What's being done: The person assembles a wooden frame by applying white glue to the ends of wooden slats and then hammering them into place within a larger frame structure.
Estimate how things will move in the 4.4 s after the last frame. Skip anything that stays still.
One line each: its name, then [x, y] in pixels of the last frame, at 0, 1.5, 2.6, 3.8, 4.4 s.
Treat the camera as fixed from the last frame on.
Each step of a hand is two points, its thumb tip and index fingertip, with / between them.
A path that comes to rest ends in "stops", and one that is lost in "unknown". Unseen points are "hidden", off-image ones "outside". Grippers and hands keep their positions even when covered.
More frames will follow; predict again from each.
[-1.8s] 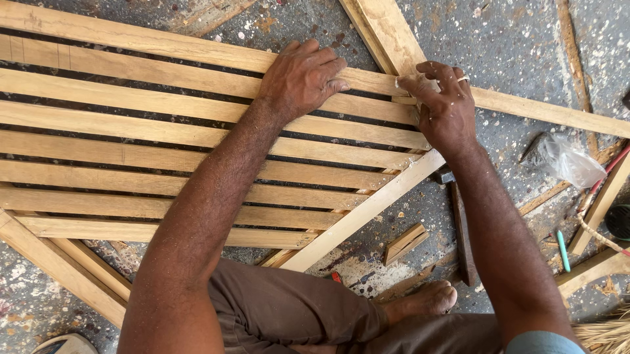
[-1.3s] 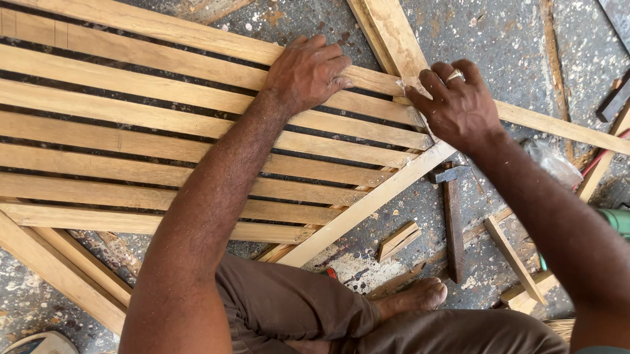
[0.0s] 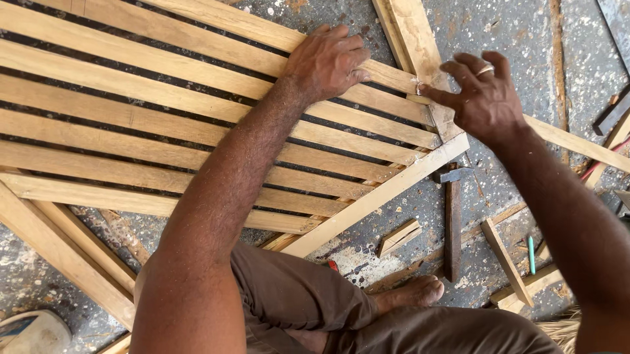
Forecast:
left hand: [370, 79]/[369, 50] [374, 78]/[367, 53] [328, 180]/[328, 140] outside outside
right hand: [465, 97]/[422, 94] [415, 94]/[416, 73] [495, 252]/[509, 240] [381, 268]/[385, 254] [437, 102]/[416, 73]

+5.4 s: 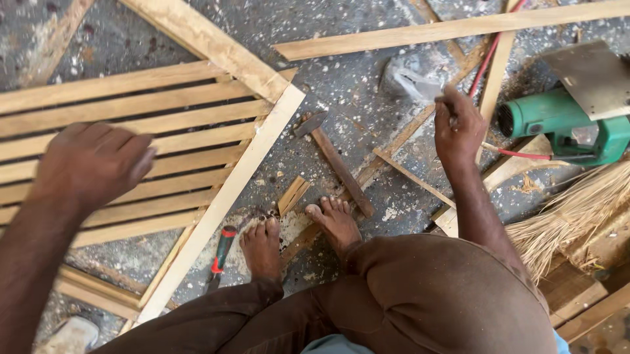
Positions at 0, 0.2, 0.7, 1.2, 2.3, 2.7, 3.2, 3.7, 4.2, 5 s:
long loose slat with mitred end: [443, 30] [443, 30] [443, 30] [443, 30] [443, 30] [443, 30] [443, 30] [443, 30] [443, 30] [406, 18]
clear plastic bag of nails: [411, 80] [411, 80] [406, 72] [423, 72] [406, 81] [413, 73] stops
small bunch of nails: hidden hidden hidden hidden [392, 78] [352, 87] [343, 94] hidden hidden hidden
left hand: [151, 157]/[147, 144] [229, 166]/[236, 156] [407, 94]/[411, 88] [412, 80]/[407, 77] [400, 69]/[397, 71] [352, 83]/[353, 75] [350, 90]/[344, 87] [338, 82]/[345, 77] [200, 69]/[194, 67] [178, 243]/[172, 245]
right hand: [437, 102]/[444, 85] [432, 85]/[445, 50] [419, 60]/[441, 25] [424, 66]/[442, 40] [425, 69]/[446, 40] [447, 45]/[464, 20] [392, 128]/[389, 124] [337, 187]/[344, 151] [335, 185]/[331, 161] [328, 28]/outside

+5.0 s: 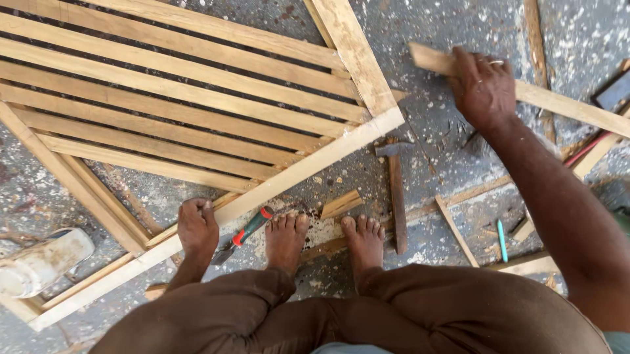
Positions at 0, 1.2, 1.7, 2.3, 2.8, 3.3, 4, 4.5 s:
long loose slat with mitred end: [527, 93] hidden hidden [490, 56] stops
short reddish wood block: [156, 291] [156, 291] [156, 291] [159, 296] [324, 135] [399, 57] [400, 46] [400, 49]
left hand: [208, 200]/[201, 200] [315, 221]/[305, 210] [230, 249]/[234, 238] [182, 281]/[181, 288] [340, 152]/[334, 141] [319, 185]/[306, 154] [342, 190]/[348, 175] [337, 140]/[338, 138]
right hand: [450, 68]/[453, 39] [447, 103]/[452, 95] unknown

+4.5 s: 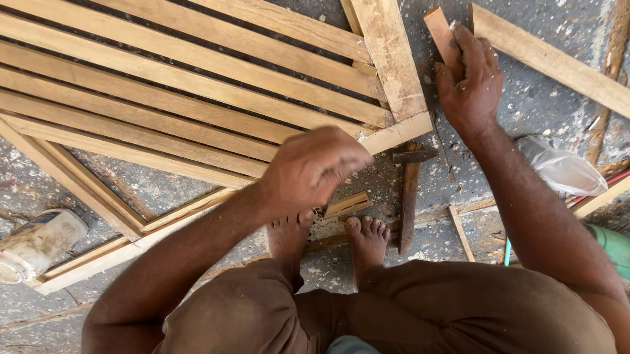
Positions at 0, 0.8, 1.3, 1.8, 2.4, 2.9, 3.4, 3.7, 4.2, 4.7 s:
short reddish wood block: [444, 39] [437, 45] [430, 51] [417, 29] [428, 27] stops
wooden frame with diagonal slats: [153, 98] [156, 115] [169, 118] [167, 115] [141, 96] stops
small bunch of nails: hidden hidden hidden hidden hidden [308, 50] [351, 42] [353, 42] [355, 46] [357, 47]
left hand: [353, 156]/[355, 155] [240, 216]/[218, 186] [234, 228]/[213, 195] [236, 225]/[214, 191] [208, 201]/[200, 187] [318, 48]/[325, 40] [356, 41]/[353, 31] [350, 43]/[347, 37] [355, 47]/[353, 44] [358, 48]/[354, 47]
right hand: [438, 55]/[454, 16] [445, 63]/[452, 25] [434, 48]/[439, 12] [411, 37]/outside [445, 37]/outside [428, 186]/[432, 170] [402, 223]/[429, 194] [408, 223]/[428, 202] [405, 221]/[423, 199] [404, 220]/[421, 200]

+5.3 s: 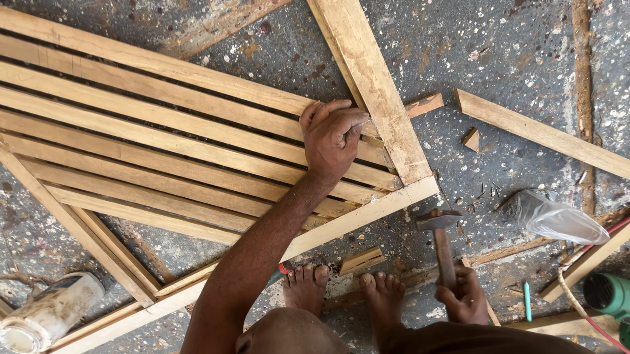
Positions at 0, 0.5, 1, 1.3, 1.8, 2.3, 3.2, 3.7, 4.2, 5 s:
hammer with wooden handle: [443, 251] [491, 153] [448, 161] [411, 145] [404, 138] [441, 143] [430, 141] [407, 133] [405, 141] [411, 144]
left hand: [365, 119]/[363, 119] [368, 119]/[369, 106] [369, 121]/[365, 100] [369, 120]/[365, 98] [369, 120]/[366, 96] [369, 118]/[367, 98] [354, 128]/[350, 109] [356, 127]/[353, 107] stops
right hand: [438, 288]/[448, 270] [481, 190]/[511, 157] [457, 195]/[491, 165] [445, 170]/[450, 155] [450, 166]/[445, 151] [459, 170]/[474, 154] [455, 166]/[466, 153] [445, 157]/[445, 143] [443, 162]/[447, 149] [447, 166]/[454, 155]

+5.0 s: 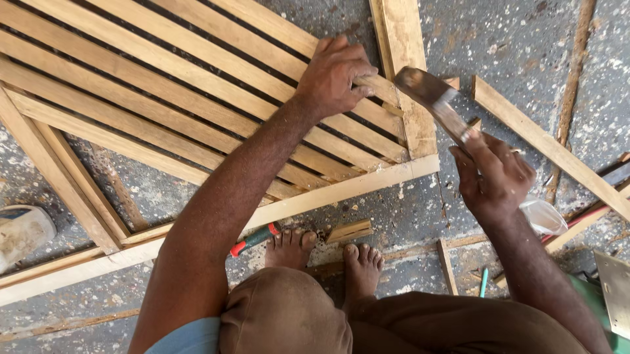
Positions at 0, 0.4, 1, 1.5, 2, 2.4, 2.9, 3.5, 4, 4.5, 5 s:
hammer with wooden handle: [441, 110] [451, 110] [425, 103] [431, 108] [470, 152] [459, 197] [464, 201] stops
short reddish wood block: [451, 85] [451, 85] [451, 85] [451, 85] [451, 85] [451, 85] [431, 89] [433, 89] [435, 83] [436, 78] [438, 72]
wooden frame with diagonal slats: [153, 98] [153, 98] [153, 98] [153, 98] [153, 98] [153, 98] [165, 107] [171, 103] [171, 102] stops
left hand: [372, 98]/[373, 75] [372, 97]/[373, 74] [371, 97]/[371, 74] [372, 98]/[372, 76] [366, 98]/[368, 77] [367, 193]/[366, 156] [342, 196]/[350, 181] [372, 182]/[383, 162] [379, 197]/[387, 186] [379, 197]/[389, 185] [362, 99]/[361, 67]
right hand: [455, 145]/[466, 134] [454, 144]/[468, 134] [444, 135]/[448, 126] [440, 140]/[449, 128] [461, 184]/[487, 168] [457, 199]/[501, 177] [430, 94]/[423, 80] [432, 91]/[425, 78] [417, 80]/[416, 64] [429, 80]/[419, 62] [450, 155]/[462, 137]

